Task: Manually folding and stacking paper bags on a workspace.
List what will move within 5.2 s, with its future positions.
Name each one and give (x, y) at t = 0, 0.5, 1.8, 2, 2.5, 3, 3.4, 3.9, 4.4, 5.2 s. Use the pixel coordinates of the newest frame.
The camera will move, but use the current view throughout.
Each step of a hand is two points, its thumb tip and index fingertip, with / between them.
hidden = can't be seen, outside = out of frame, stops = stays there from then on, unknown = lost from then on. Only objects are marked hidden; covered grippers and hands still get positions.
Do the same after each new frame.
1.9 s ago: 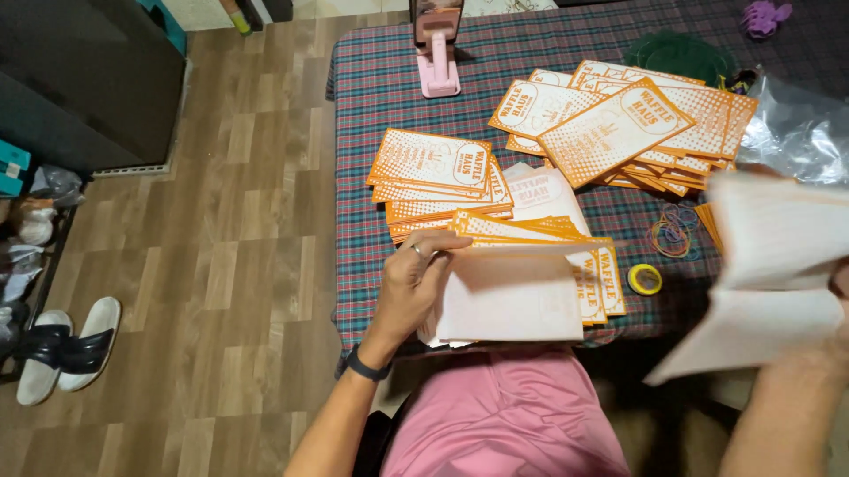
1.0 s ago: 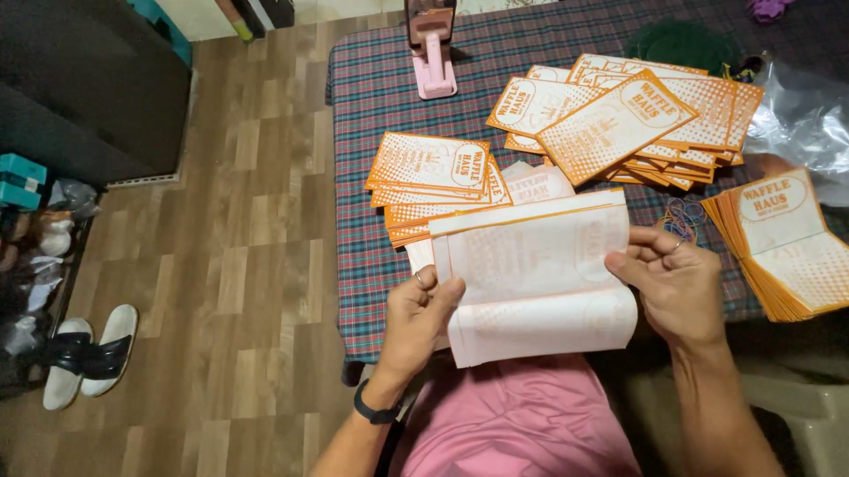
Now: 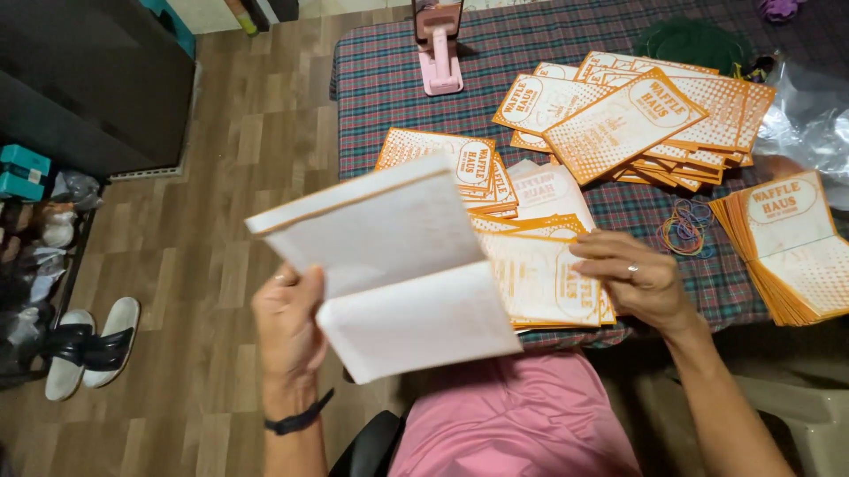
orange and white paper bag: (395, 274) (541, 285) (557, 220) (561, 244) (541, 264) (391, 276) (395, 289) (512, 301) (318, 298) (293, 276)
orange and white paper bag: hidden hidden hidden hidden hidden (567, 259) (540, 271) hidden hidden hidden
orange and white paper bag: hidden hidden hidden hidden hidden hidden hidden hidden (571, 278) (532, 283)
left hand: (309, 270)/(311, 252) (456, 262)/(480, 249) (457, 229)/(453, 212) (468, 249)/(412, 169) (456, 259)/(458, 254) (330, 264)/(332, 267) (318, 282)/(325, 277) (435, 290)/(440, 282) (258, 314)/(263, 309) (237, 309)/(243, 308)
right hand: (595, 271)/(581, 269) (601, 272)/(599, 254) (627, 225)/(625, 198) (644, 224)/(653, 201) (616, 244)/(631, 227) (636, 242)/(643, 217) (612, 264)/(588, 260) (591, 278)/(597, 258) (638, 274)/(633, 258) (509, 349)/(477, 246)

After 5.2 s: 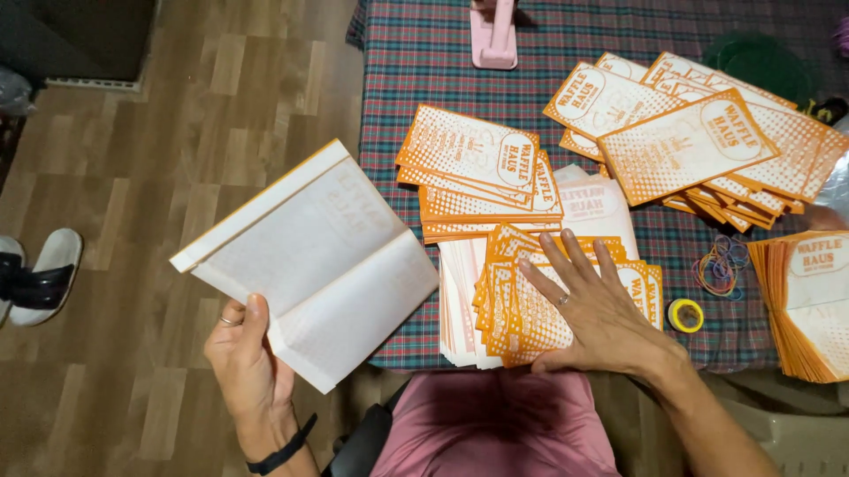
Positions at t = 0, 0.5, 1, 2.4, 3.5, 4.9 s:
orange and white paper bag: (318, 268) (528, 321) (589, 293) (587, 277) hidden hidden
orange and white paper bag: hidden hidden hidden (492, 141) (592, 292) (473, 315)
left hand: (253, 302)/(258, 298) (443, 303)/(446, 295) (470, 250)/(458, 227) (428, 152)/(446, 141) (506, 260)/(511, 254) (434, 281)/(437, 275)
right hand: (537, 373)/(525, 262) (614, 336)/(620, 263) (673, 307)/(662, 292) (546, 314)/(539, 252) (677, 281)/(689, 256) (680, 299)/(679, 281)

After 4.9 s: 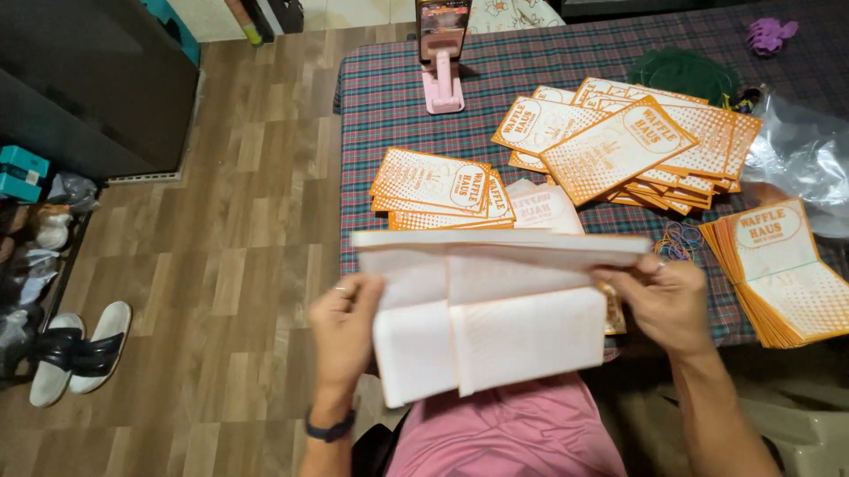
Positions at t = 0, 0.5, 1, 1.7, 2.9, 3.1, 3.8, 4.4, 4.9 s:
orange and white paper bag: (418, 315) (419, 305) (545, 293) hidden hidden hidden hidden hidden hidden
orange and white paper bag: (537, 309) (557, 294) hidden hidden hidden hidden hidden hidden hidden
orange and white paper bag: (431, 182) (431, 182) (431, 182) (522, 262) (526, 301) (497, 311) (496, 331) (435, 319) (366, 283)
orange and white paper bag: hidden hidden hidden hidden hidden hidden hidden (570, 306) (536, 289)
left hand: (378, 287)/(383, 283) (332, 281)/(338, 278) (391, 201)/(388, 177) (435, 246)/(438, 231) (447, 292)/(448, 299) (417, 292)/(421, 289) (417, 307)/(420, 312) (395, 300)/(398, 297) (297, 296)/(300, 283)
right hand: (606, 279)/(602, 263) (588, 288)/(572, 262) (619, 294)/(593, 278) (591, 264)/(596, 213) (607, 282)/(614, 257) (614, 274)/(616, 254) (579, 337)/(578, 274) (646, 283)/(646, 257) (580, 302)/(568, 286)

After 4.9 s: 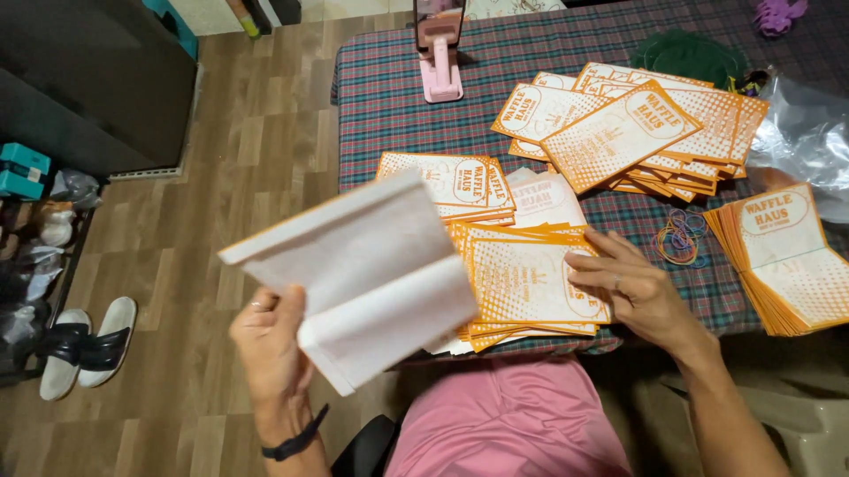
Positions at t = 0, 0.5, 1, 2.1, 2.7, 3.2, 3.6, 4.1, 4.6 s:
orange and white paper bag: (365, 278) (564, 293) (536, 291) hidden hidden hidden hidden hidden hidden
orange and white paper bag: (444, 179) (444, 179) (428, 173) (509, 243) (531, 285) (504, 300) (322, 267) (485, 310) (478, 314)
orange and white paper bag: hidden hidden hidden hidden hidden (545, 291) (545, 274) hidden hidden
left hand: (295, 292)/(298, 279) (387, 209)/(390, 206) (366, 185)/(375, 178) (430, 224)/(432, 224) (446, 269)/(453, 261) (437, 287)/(440, 277) (259, 289)/(256, 289) (416, 300)/(417, 290) (411, 300)/(413, 290)
right hand: (582, 293)/(570, 277) (634, 288)/(629, 257) (587, 270)/(570, 268) (575, 251)/(568, 230) (595, 267)/(610, 250) (603, 270)/(608, 243) (619, 279)/(597, 267) (554, 293)/(562, 276) (593, 275)/(591, 256)

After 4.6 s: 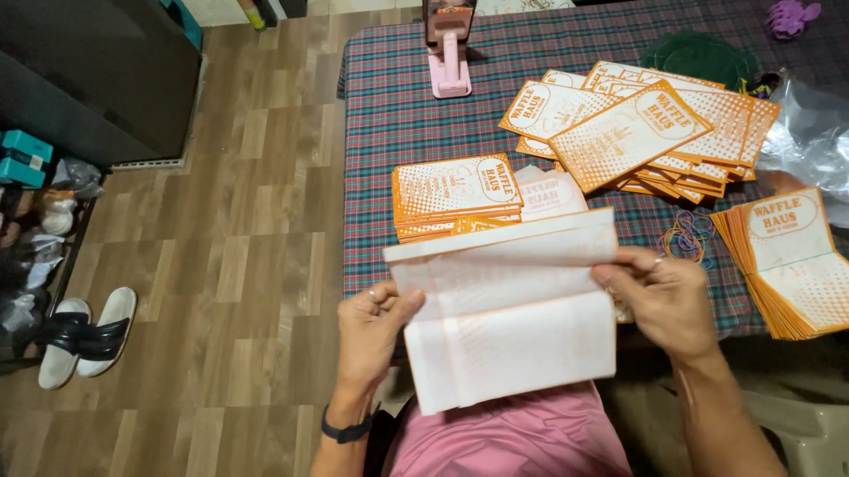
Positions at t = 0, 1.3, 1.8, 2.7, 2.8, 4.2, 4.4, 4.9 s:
orange and white paper bag: (484, 315) (538, 281) (538, 278) hidden hidden hidden hidden hidden
orange and white paper bag: (455, 186) (455, 186) (447, 188) (512, 262) (525, 288) (557, 276) (633, 264) (705, 298)
orange and white paper bag: hidden hidden hidden hidden hidden (417, 286) (459, 273) (529, 258)
left hand: (417, 300)/(419, 289) (410, 219)/(410, 198) (383, 197)/(388, 197) (418, 251)/(423, 235) (442, 278)/(438, 252) (394, 280)/(400, 265) (420, 261)/(421, 254) (466, 262)/(481, 260)
right hand: (601, 279)/(599, 259) (597, 301)/(584, 280) (598, 256)/(580, 256) (609, 272)/(598, 248) (609, 277)/(603, 258) (631, 260)/(632, 237) (713, 263)/(723, 228) (751, 270)/(755, 235)

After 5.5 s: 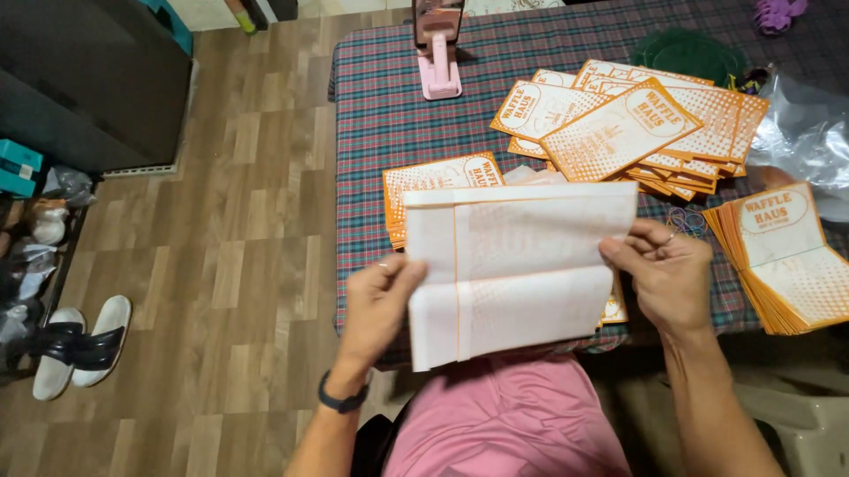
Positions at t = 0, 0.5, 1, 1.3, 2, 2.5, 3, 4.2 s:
orange and white paper bag: (497, 278) (350, 280) (555, 282) (527, 267) (524, 289) hidden hidden hidden
orange and white paper bag: (544, 269) (529, 280) hidden hidden hidden hidden hidden hidden
orange and white paper bag: (440, 176) (440, 176) (440, 176) (440, 176) (517, 234) (565, 321) (538, 284) (493, 310)
left hand: (419, 272)/(422, 276) (274, 273)/(282, 270) (407, 219)/(410, 203) (408, 217)/(406, 196) (420, 247)/(426, 228) (433, 268)/(460, 248) (457, 274)/(463, 271) (413, 290)/(420, 283)
right hand: (609, 251)/(614, 226) (591, 278)/(573, 271) (628, 279)/(624, 253) (588, 268)/(571, 270) (605, 258)/(584, 238) (630, 244)/(632, 230) (610, 258)/(617, 242) (582, 299)/(583, 244)

